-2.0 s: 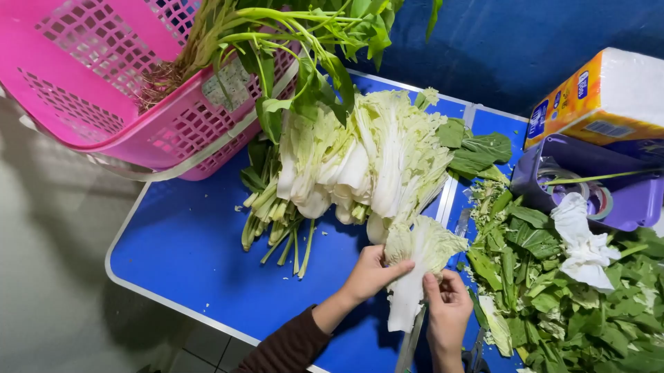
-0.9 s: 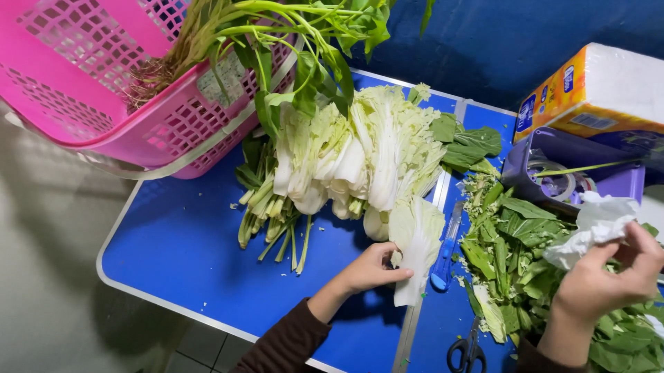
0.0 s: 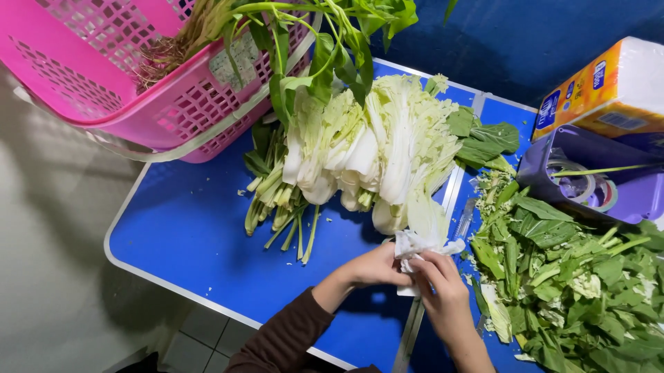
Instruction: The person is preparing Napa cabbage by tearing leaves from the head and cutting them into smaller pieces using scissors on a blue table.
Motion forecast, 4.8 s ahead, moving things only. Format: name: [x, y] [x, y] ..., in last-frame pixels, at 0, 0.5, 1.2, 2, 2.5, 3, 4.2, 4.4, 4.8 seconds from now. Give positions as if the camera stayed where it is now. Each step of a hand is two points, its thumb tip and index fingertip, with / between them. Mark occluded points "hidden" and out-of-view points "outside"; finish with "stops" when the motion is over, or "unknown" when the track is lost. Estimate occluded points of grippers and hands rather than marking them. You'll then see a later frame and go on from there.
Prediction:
crumpled white tissue: [421, 247] [421, 250] [464, 231] [439, 237] [436, 248] [426, 251] [446, 276] [417, 258] [414, 260]
left hand: [412, 281]/[426, 265] [407, 280]/[420, 267] [413, 270]/[427, 233] [413, 271]/[430, 234] [414, 274]/[433, 238] [410, 272]/[433, 240] [411, 269]/[427, 232] [411, 268]/[429, 233] [412, 273]/[425, 253]
right hand: [417, 272]/[413, 264] [413, 271]/[412, 265] [459, 248]/[470, 230] [449, 246]/[445, 231] [438, 242]/[444, 243] [439, 245]/[435, 251] [452, 264]/[449, 270] [435, 251]/[426, 240] [424, 261]/[420, 249]

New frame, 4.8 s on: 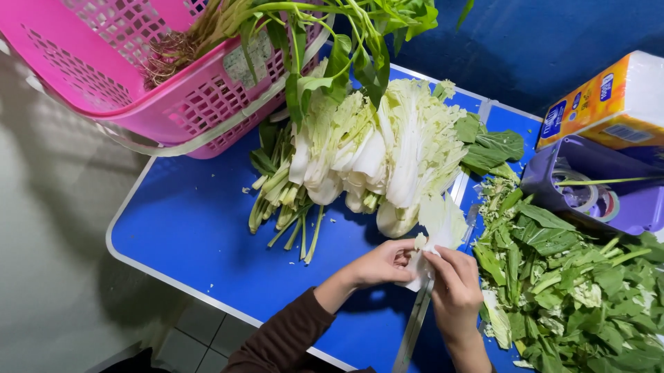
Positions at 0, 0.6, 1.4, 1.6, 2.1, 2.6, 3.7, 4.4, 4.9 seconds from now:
pale napa cabbage leaf: [436, 234] [438, 251] [428, 249] [424, 245] [426, 255] [426, 257] [426, 245] [424, 260] [426, 256]
crumpled white tissue: [423, 263] [432, 266] [427, 268] [432, 259] [450, 249] [447, 252] [424, 252] hidden hidden
left hand: [418, 277]/[432, 257] [413, 287]/[434, 251] [419, 277]/[428, 251] [419, 273]/[428, 252] [417, 288]/[431, 259] [418, 290]/[434, 260] [423, 280]/[432, 262] [423, 279]/[439, 236] [424, 284]/[437, 255]
right hand: [432, 265]/[428, 253] [442, 267]/[434, 258] [433, 267]/[430, 261] [441, 249]/[438, 246] [459, 239]/[457, 240] [454, 242]/[454, 241] [427, 264]/[426, 252] [452, 243]/[447, 237] [466, 245]/[453, 243]

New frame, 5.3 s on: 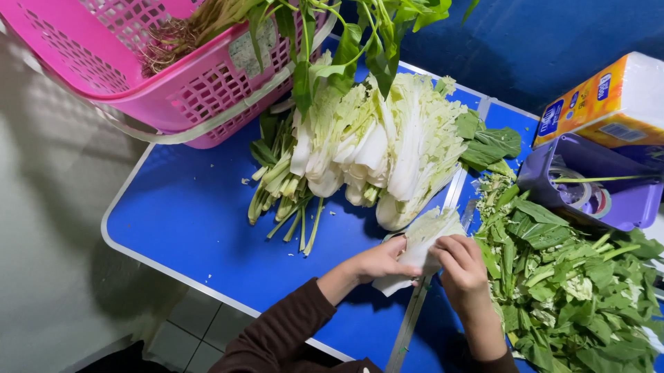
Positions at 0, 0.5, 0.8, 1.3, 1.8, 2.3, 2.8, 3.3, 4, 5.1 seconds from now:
pale napa cabbage leaf: [422, 247] [424, 237] [422, 244] [422, 241] [421, 242] [420, 239] [431, 236] [429, 237] [429, 232] [433, 228]
crumpled white tissue: [434, 261] [418, 260] [436, 247] [430, 253] [423, 259] [417, 265] [437, 262] [442, 259] [411, 265] [410, 258]
left hand: [423, 273]/[431, 250] [418, 267]/[424, 250] [418, 286]/[429, 234] [407, 283]/[428, 229] [407, 282]/[428, 231] [404, 279]/[427, 225] [411, 267]/[432, 235] [410, 276]/[434, 232] [405, 278]/[430, 232] [403, 275]/[421, 227]
right hand: [449, 251]/[436, 250] [427, 257]/[422, 258] [455, 237]/[438, 238] [424, 267]/[427, 269] [429, 272]/[422, 261] [421, 272]/[421, 260] [447, 266]/[444, 253] [451, 261]/[453, 249] [431, 258]/[416, 253] [418, 255]/[413, 248]

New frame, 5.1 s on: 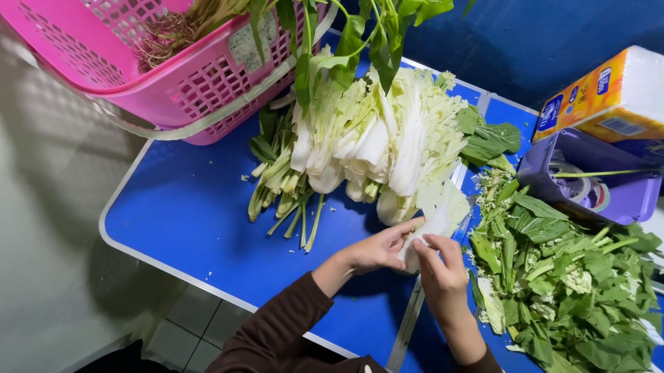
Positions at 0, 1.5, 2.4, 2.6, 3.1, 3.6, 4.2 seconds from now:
crumpled white tissue: [414, 252] [419, 247] [445, 237] [416, 248] [480, 240] [499, 239] [499, 239]
left hand: [406, 269]/[423, 221] [412, 264]/[422, 211] [410, 263]/[421, 210] [409, 264]/[424, 215] [407, 266]/[426, 218] [411, 263]/[428, 222] [419, 263]/[432, 248]
right hand: [421, 248]/[417, 241] [413, 248]/[418, 244] [440, 245]/[451, 234] [415, 254]/[419, 241] [462, 242]/[478, 225] [460, 257]/[484, 223] [449, 244]/[452, 232]

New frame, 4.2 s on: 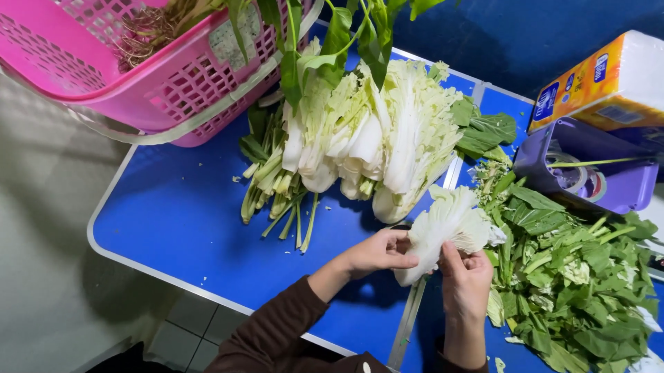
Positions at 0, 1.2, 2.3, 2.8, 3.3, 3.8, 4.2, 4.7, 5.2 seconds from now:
pale napa cabbage leaf: [440, 231] [419, 232] [420, 234] [423, 236] [421, 240] [421, 241] [417, 237] [414, 232] [417, 231]
crumpled white tissue: [496, 235] [474, 235] [461, 226] [455, 232] [474, 236] [463, 246] [435, 240] [419, 237] [414, 239]
left hand: [417, 264]/[430, 247] [416, 263]/[418, 251] [416, 265]/[412, 255] [417, 270]/[421, 256] [411, 278]/[429, 236] [413, 280]/[432, 233] [414, 277]/[428, 230] [411, 270]/[422, 220] [412, 270]/[427, 226]
right hand: [447, 242]/[450, 229] [476, 245]/[473, 226] [466, 230]/[465, 225] [460, 237]/[455, 234] [484, 240]/[480, 229] [470, 247]/[472, 240] [442, 246]/[443, 237] [427, 251]/[444, 236] [422, 249]/[431, 233]

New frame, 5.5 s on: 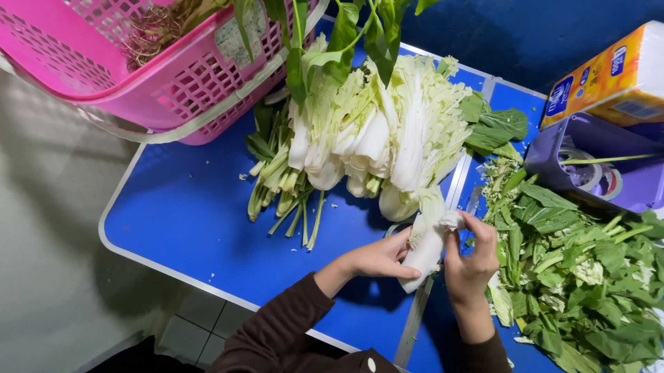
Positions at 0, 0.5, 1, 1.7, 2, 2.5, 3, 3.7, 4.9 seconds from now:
pale napa cabbage leaf: [426, 238] [429, 235] [433, 247] [429, 236] [429, 239] [428, 236] [428, 235] [426, 239] [417, 258]
crumpled white tissue: [450, 221] [456, 229] [468, 228] [421, 255] [459, 245] [427, 270] [420, 273] [489, 216] [489, 216]
left hand: [421, 275]/[437, 222] [419, 272]/[439, 228] [419, 281]/[443, 242] [417, 276]/[437, 233] [419, 277]/[438, 230] [415, 270]/[433, 221] [416, 269]/[435, 222] [418, 274]/[439, 231] [429, 278]/[436, 257]
right hand: [453, 226]/[469, 213] [461, 233]/[480, 224] [481, 234]/[491, 225] [444, 256]/[427, 248] [472, 251]/[470, 239] [428, 267]/[429, 262] [430, 270]/[424, 263] [458, 252]/[455, 230] [429, 187]/[392, 179]

